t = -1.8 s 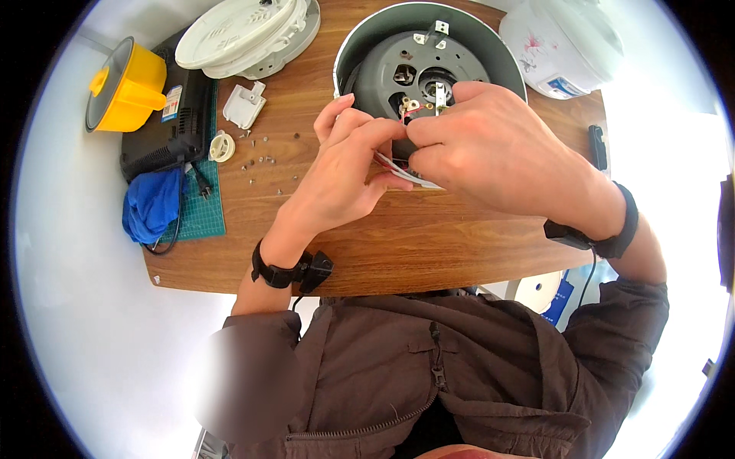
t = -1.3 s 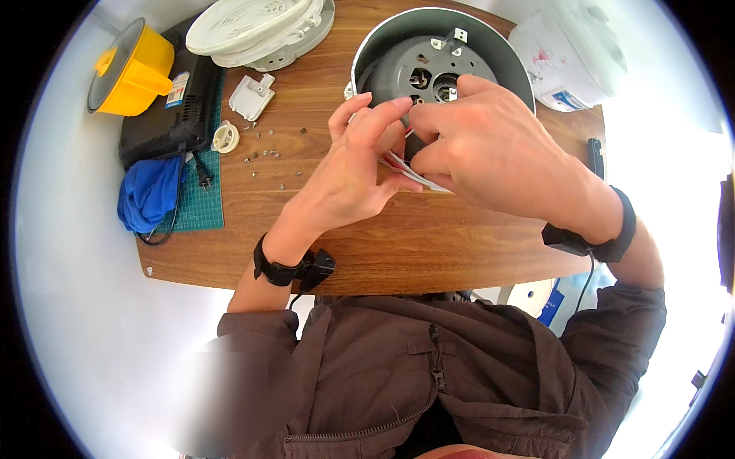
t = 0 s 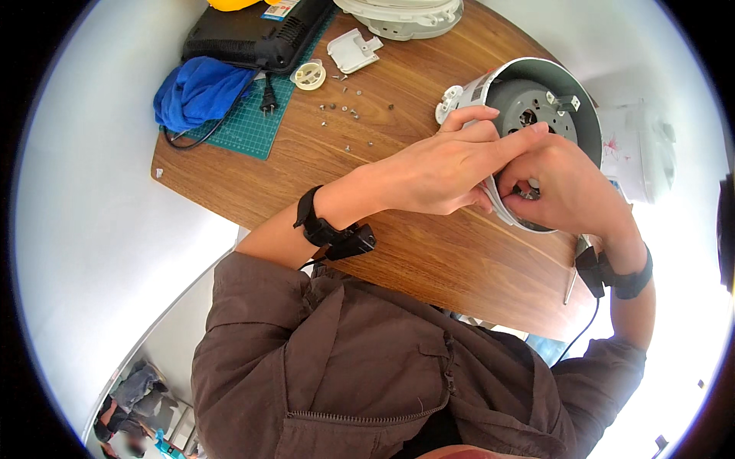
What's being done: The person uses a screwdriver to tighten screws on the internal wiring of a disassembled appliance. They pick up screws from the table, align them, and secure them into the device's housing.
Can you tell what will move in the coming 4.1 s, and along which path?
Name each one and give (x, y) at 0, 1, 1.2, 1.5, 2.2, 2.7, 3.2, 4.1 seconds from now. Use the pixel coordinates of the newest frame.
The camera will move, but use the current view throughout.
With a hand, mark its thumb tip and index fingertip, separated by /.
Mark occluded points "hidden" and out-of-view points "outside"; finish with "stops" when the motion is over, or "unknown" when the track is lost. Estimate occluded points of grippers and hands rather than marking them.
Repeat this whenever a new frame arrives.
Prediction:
stars-and-stripes screwdriver: hidden hidden hidden (640, 239) (604, 251) (600, 254) (583, 263) (641, 267)
left hand: (485, 204)/(540, 128) (482, 198)/(531, 120) (483, 200)/(535, 123) (477, 200)/(510, 184) (474, 201)/(496, 195) (476, 200)/(494, 195) (469, 199)/(491, 193) (463, 191)/(480, 184)
right hand: (518, 198)/(520, 200) (512, 199)/(520, 201) (522, 191)/(525, 189) (679, 214)/(681, 224) (644, 306)/(647, 313) (637, 327)/(655, 315) (578, 370)/(628, 370) (586, 314)/(689, 245)

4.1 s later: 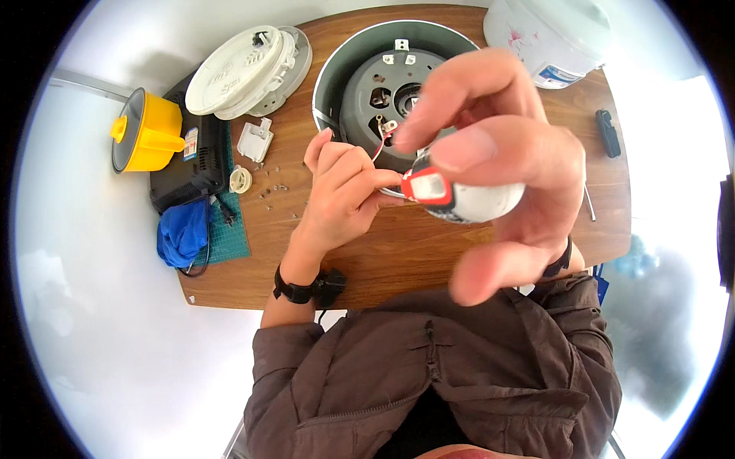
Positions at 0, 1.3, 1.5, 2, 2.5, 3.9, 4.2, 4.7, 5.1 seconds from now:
round rice cooker housing: (400, 106) (422, 110) (421, 111) (425, 107) (422, 114) (414, 112) (414, 113) (407, 109) (401, 111)
stars-and-stripes screwdriver: (448, 190) (616, 99) (619, 96) (607, 95) (590, 92) hidden hidden (551, 74) (494, 128)
left hand: (391, 193)/(394, 180) (391, 205)/(416, 180) (386, 200)/(418, 175) (383, 188)/(424, 156) (385, 197)/(424, 168) (380, 197)/(389, 178) (376, 196)/(389, 179) (383, 199)/(376, 175) (392, 202)/(373, 185)
right hand: (460, 282)/(474, 69) (670, 150)/(632, 66) (672, 152)/(637, 76) (659, 146)/(624, 77) (655, 139)/(622, 77) unknown

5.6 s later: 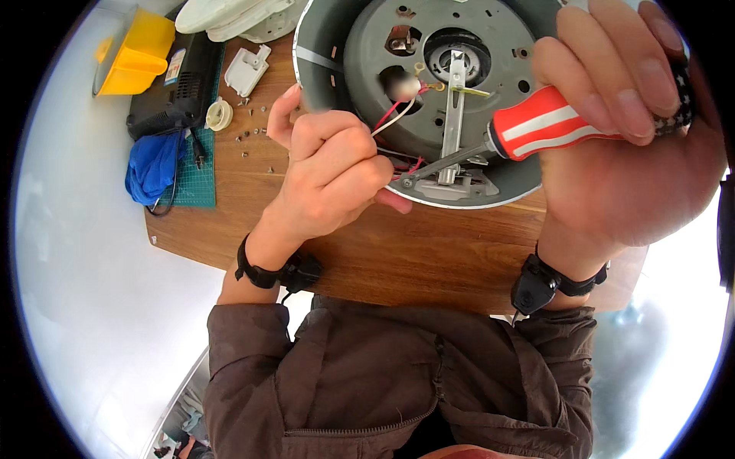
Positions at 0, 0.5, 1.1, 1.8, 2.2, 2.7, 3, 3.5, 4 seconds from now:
round rice cooker housing: (442, 80) (440, 78) (442, 61) (446, 63) (442, 69) (442, 79) stops
stars-and-stripes screwdriver: (546, 123) (618, 165) (509, 195) (472, 210) stops
grey-handled screwdriver: (644, 235) (644, 235) (644, 235) (617, 204) (720, 212) (553, 75) (544, 79) (543, 86) (524, 77)
left hand: (397, 195)/(370, 179) (394, 178)/(374, 172) (405, 181)/(372, 155) (411, 184)/(378, 161) (412, 187)/(384, 163) (413, 199)/(387, 169) stops
right hand: (677, 126)/(647, 85) (694, 172)/(669, 149) (433, 247)/(444, 227) (604, 184)/(630, 160) unknown

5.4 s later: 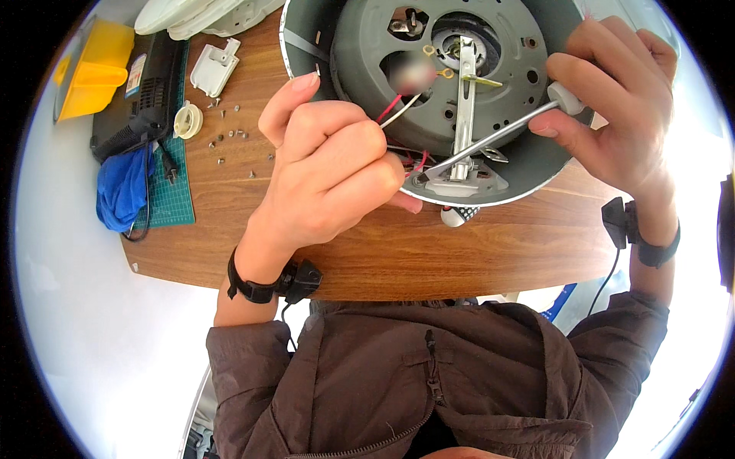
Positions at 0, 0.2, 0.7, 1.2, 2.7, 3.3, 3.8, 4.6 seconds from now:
round rice cooker housing: (442, 71) (441, 72) (442, 73) (442, 70) (416, 54) (456, 51) (460, 52) (411, 41)
grey-handled screwdriver: (551, 103) (551, 102) (547, 100) (554, 92) hidden (600, 167) (577, 140) hidden
left hand: (403, 193)/(382, 174) (402, 198)/(381, 173) (395, 184)/(382, 175) (401, 188)/(383, 174) (442, 173)/(416, 156) (437, 186)/(410, 159) (422, 180)/(392, 156) (443, 160)/(440, 131)
right hand: (532, 133)/(563, 71) (535, 132)/(565, 69) (518, 116)/(569, 84) (532, 110)/(562, 61) unknown

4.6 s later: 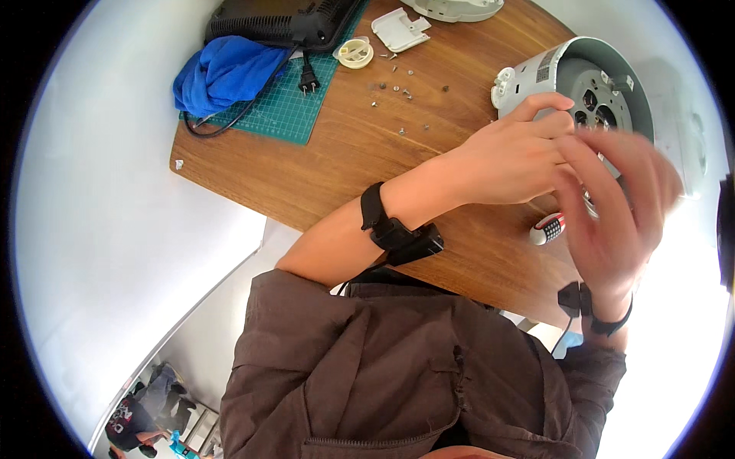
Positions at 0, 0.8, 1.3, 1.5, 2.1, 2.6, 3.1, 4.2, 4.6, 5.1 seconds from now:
round rice cooker housing: (580, 109) (592, 108) (592, 109) (594, 109) (600, 99) (600, 99) (600, 97) (599, 98) (595, 97) (597, 113)
left hand: (565, 186)/(576, 167) (562, 138)/(588, 117) (573, 149)/(581, 147) (569, 99)/(576, 132) (566, 196)/(589, 128) (563, 193)/(592, 145) (561, 195)/(589, 146) (555, 202)/(580, 154) (568, 200)/(585, 145) (553, 123)/(574, 117)
right hand: (573, 175)/(576, 148) (437, 85)/(445, 80) (421, 98)/(415, 88) (397, 96)/(391, 90) (429, 41)/(434, 43) (404, 45)/(413, 43) (424, 44)/(429, 42) (409, 75)/(385, 74) (391, 84)/(381, 82) (375, 92)/(374, 86)

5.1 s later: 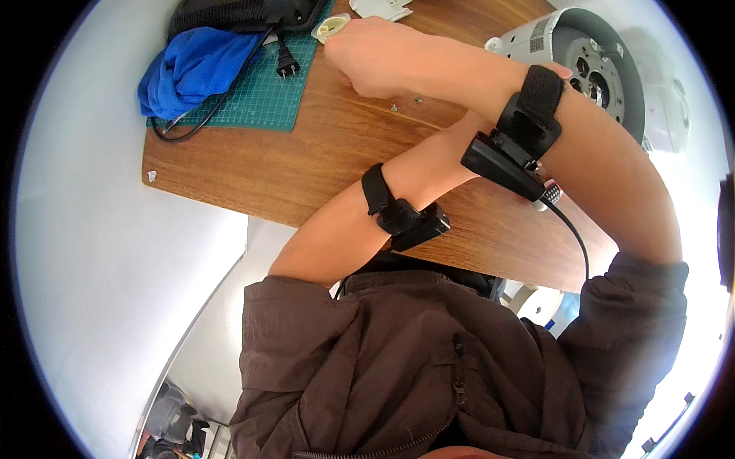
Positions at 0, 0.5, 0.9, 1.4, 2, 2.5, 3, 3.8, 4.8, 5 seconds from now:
round rice cooker housing: (583, 76) (577, 94) (572, 88) (567, 94) (573, 87) (584, 73) (574, 71) (568, 56) (573, 86) (573, 85)
small metal screw: hidden (570, 41) (587, 151) (562, 156) hidden hidden hidden hidden hidden hidden
left hand: (544, 87)/(560, 80) (552, 160)/(554, 138) (533, 160)/(531, 132) (529, 168)/(528, 140) (555, 158)/(548, 142) (575, 126)/(578, 122) (579, 130)/(585, 124) (585, 148)/(595, 130) (549, 159)/(538, 133) (550, 160)/(538, 134)
right hand: (354, 71)/(352, 64) (580, 47)/(584, 42) (593, 159)/(604, 160) (574, 160)/(584, 162) (536, 254)/(537, 243) (426, 61)/(422, 58) (404, 81)/(397, 75) (524, 114)/(522, 99) (591, 158)/(595, 152) (583, 151)/(587, 147)

